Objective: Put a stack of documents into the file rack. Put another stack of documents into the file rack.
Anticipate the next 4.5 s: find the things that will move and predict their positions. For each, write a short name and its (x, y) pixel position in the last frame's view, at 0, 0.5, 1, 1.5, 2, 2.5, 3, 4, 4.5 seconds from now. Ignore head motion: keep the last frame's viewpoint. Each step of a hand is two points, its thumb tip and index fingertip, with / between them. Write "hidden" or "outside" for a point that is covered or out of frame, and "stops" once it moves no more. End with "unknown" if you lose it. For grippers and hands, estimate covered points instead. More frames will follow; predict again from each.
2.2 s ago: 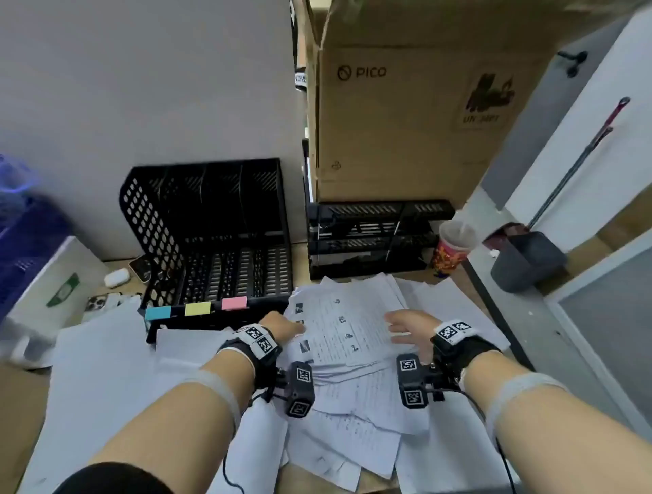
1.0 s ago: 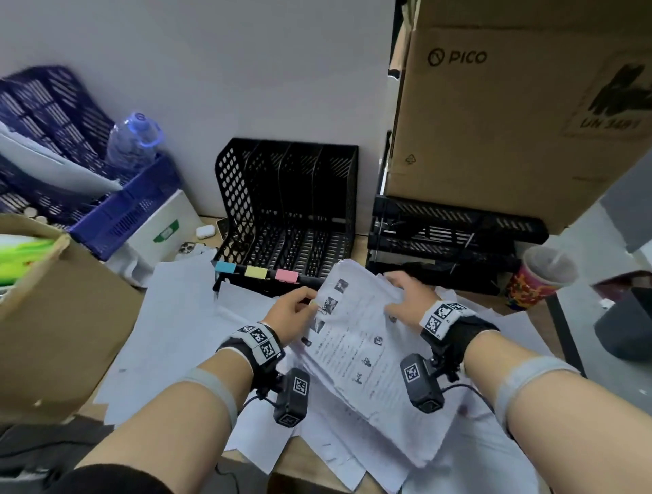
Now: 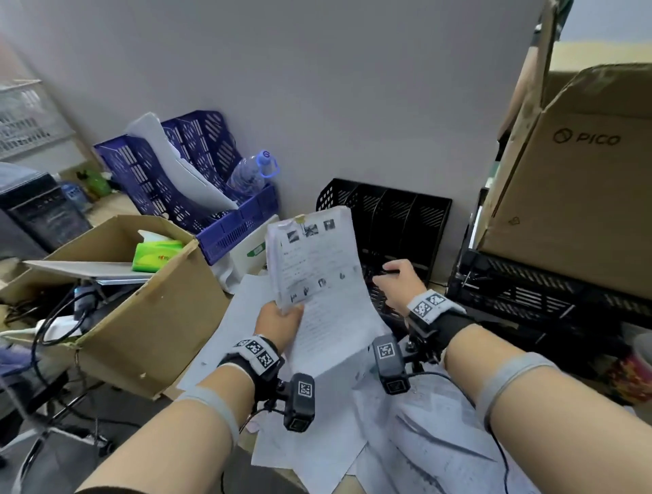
yellow-clipped document stack with pictures: (322, 287) (346, 232) (367, 225) (354, 264) stops
teal-clipped document stack with gray tables: hidden (442, 380) (442, 380) (442, 380) (470, 381) (445, 372) (405, 414) (283, 248) (320, 206)
left hand: (301, 306)/(299, 307) (317, 259)/(332, 240) (340, 256)/(340, 250) (387, 322)/(379, 338) (415, 371)/(413, 369) (402, 339)/(403, 339) (356, 362)/(351, 356) (261, 262)/(263, 269) (289, 243)/(297, 224)
right hand: (373, 278)/(382, 270) (345, 186)/(358, 204) (369, 213)/(359, 199) (394, 276)/(386, 275) (471, 402)/(464, 398) (469, 354)/(467, 325) (443, 369)/(434, 367) (314, 215)/(321, 213) (316, 191)/(306, 189)

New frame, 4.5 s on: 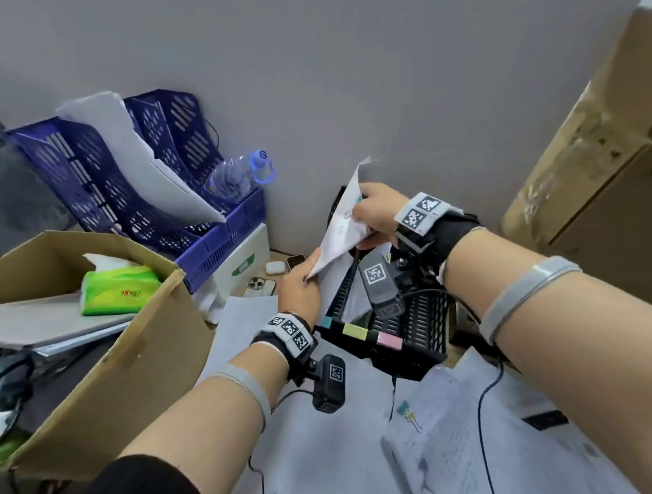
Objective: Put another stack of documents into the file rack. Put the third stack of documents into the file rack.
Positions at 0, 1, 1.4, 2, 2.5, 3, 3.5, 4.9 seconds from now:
teal-clipped document stack with gray tables: (343, 224) (338, 280) stops
pink-clipped document stack with text: (494, 433) (494, 433) (494, 433) (549, 444) (545, 459) (464, 465) (428, 447) (432, 256)
left hand: (312, 273)/(321, 249) (357, 308)/(359, 335) (452, 438)/(433, 428) (458, 437)/(440, 430) (472, 398)/(432, 343) (403, 406)/(384, 416) (393, 416)/(382, 411) (436, 326)/(407, 282)
right hand: (360, 215)/(343, 210) (392, 294)/(385, 298) (500, 443)/(494, 448) outside/(589, 486) (571, 407)/(574, 409) (483, 426)/(473, 421) (457, 394)/(466, 389) (447, 251)/(447, 252)

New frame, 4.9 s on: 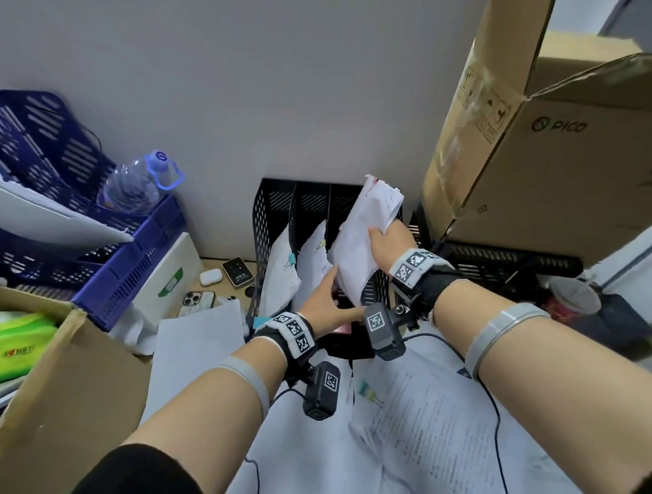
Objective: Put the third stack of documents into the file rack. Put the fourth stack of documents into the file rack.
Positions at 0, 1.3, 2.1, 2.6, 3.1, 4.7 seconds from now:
pink-clipped document stack with text: (362, 236) (351, 277) stops
yellow-clipped handwritten document stack: (433, 423) (420, 428) (417, 431) (357, 418) (344, 373) (323, 234)
left hand: (375, 306)/(344, 266) (378, 389)/(375, 389) (378, 386)/(372, 381) (323, 411)/(321, 406) (335, 376)/(338, 372) (286, 293)/(290, 275)
right hand: (374, 229)/(375, 230) (436, 386)/(435, 388) (447, 382)/(450, 388) (395, 368)/(388, 367) (318, 371)/(338, 367) (324, 249)/(325, 262)

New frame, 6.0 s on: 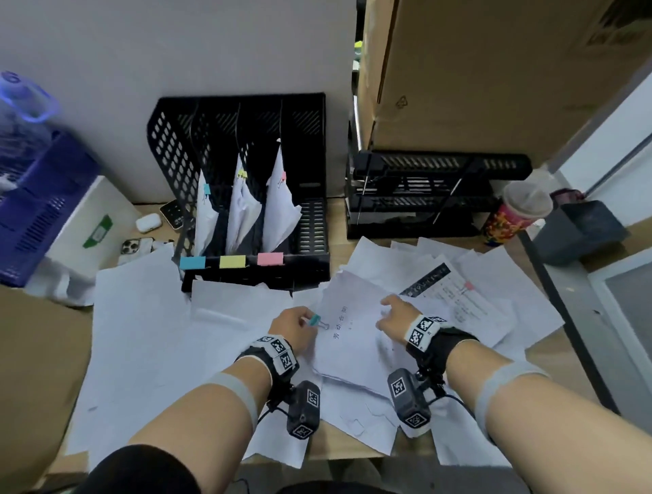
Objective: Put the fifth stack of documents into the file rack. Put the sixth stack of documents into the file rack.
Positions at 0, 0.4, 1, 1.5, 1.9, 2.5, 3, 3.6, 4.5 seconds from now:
teal-clipped document stack with title page: (357, 331) (329, 347) (233, 354) (222, 281) (233, 216) (173, 176) (190, 179) (201, 207) (201, 207)
pink-clipped document stack with black stripe: (456, 300) (456, 300) (456, 300) (456, 300) (456, 300) (456, 300) (456, 300) (456, 300) (446, 331)
left hand: (313, 328)/(317, 326) (272, 301)/(270, 302) (184, 304)/(192, 307) (184, 286)/(188, 284) (200, 261)/(214, 239) (154, 238)/(164, 208) (162, 240)/(163, 206) (313, 293)/(309, 298) (388, 334)/(380, 321)
right hand: (380, 324)/(382, 305) (342, 287)/(340, 295) (260, 301)/(281, 275) (193, 315)/(227, 267) (216, 222)/(226, 210) (150, 180)/(163, 178) (174, 201)/(178, 221) (330, 321)/(326, 328) (484, 354)/(476, 352)

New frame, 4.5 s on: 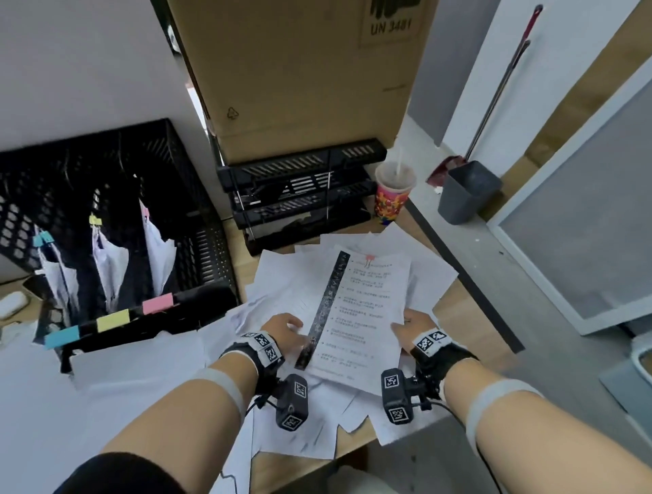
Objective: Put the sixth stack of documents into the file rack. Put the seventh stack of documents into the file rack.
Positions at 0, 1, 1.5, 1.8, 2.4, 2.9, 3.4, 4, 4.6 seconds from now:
pink-clipped document stack with black stripe: (354, 318) (188, 416) (138, 428) (141, 354) (143, 243) (98, 189) (137, 234) (147, 234) (147, 234)
yellow-clipped document stack with number table: outside outside outside outside outside outside outside (229, 342) (261, 317)
left hand: (308, 338)/(300, 327) (136, 378)/(138, 382) (105, 368)/(116, 362) (143, 328)/(139, 333) (133, 291)/(124, 261) (110, 289)/(116, 255) (124, 297)/(116, 259) (247, 365)/(240, 362) (254, 337)/(245, 344)
right hand: (393, 327)/(389, 326) (223, 354)/(223, 353) (104, 406)/(168, 360) (148, 347)/(163, 327) (134, 225)/(147, 215) (94, 196)/(91, 214) (149, 286)/(145, 289) (303, 358)/(305, 349) (310, 328)/(304, 321)

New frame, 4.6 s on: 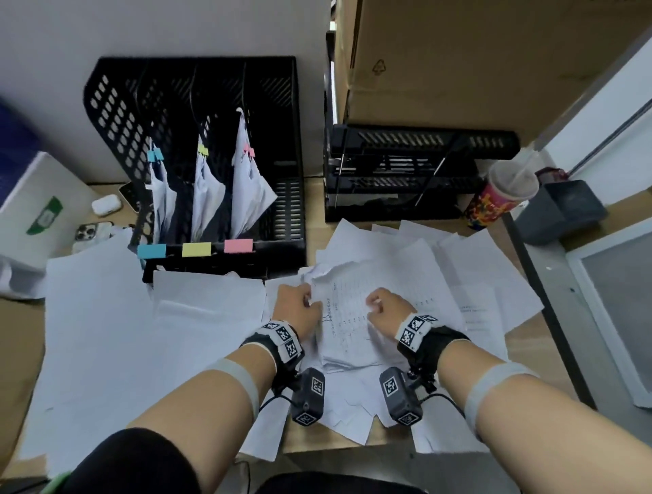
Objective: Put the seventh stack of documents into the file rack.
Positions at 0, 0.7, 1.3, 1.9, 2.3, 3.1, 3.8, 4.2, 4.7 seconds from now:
yellow-clipped document stack with number table: (372, 306) (277, 358) (154, 381) (156, 250) (181, 130) (132, 105) (177, 115) (187, 146) (205, 185)
left hand: (316, 305)/(308, 310) (249, 282)/(245, 272) (159, 301)/(165, 295) (184, 223)/(196, 217) (195, 230)/(210, 203) (153, 224)/(162, 201) (150, 205)/(156, 199) (138, 211)/(156, 189) (209, 254)/(214, 243)
right hand: (374, 314)/(367, 305) (324, 267)/(326, 270) (251, 287)/(267, 273) (205, 263)/(214, 240) (217, 165)/(232, 162) (127, 130)/(147, 128) (152, 133)/(164, 137) (173, 172)/(170, 193) (254, 259)/(243, 264)

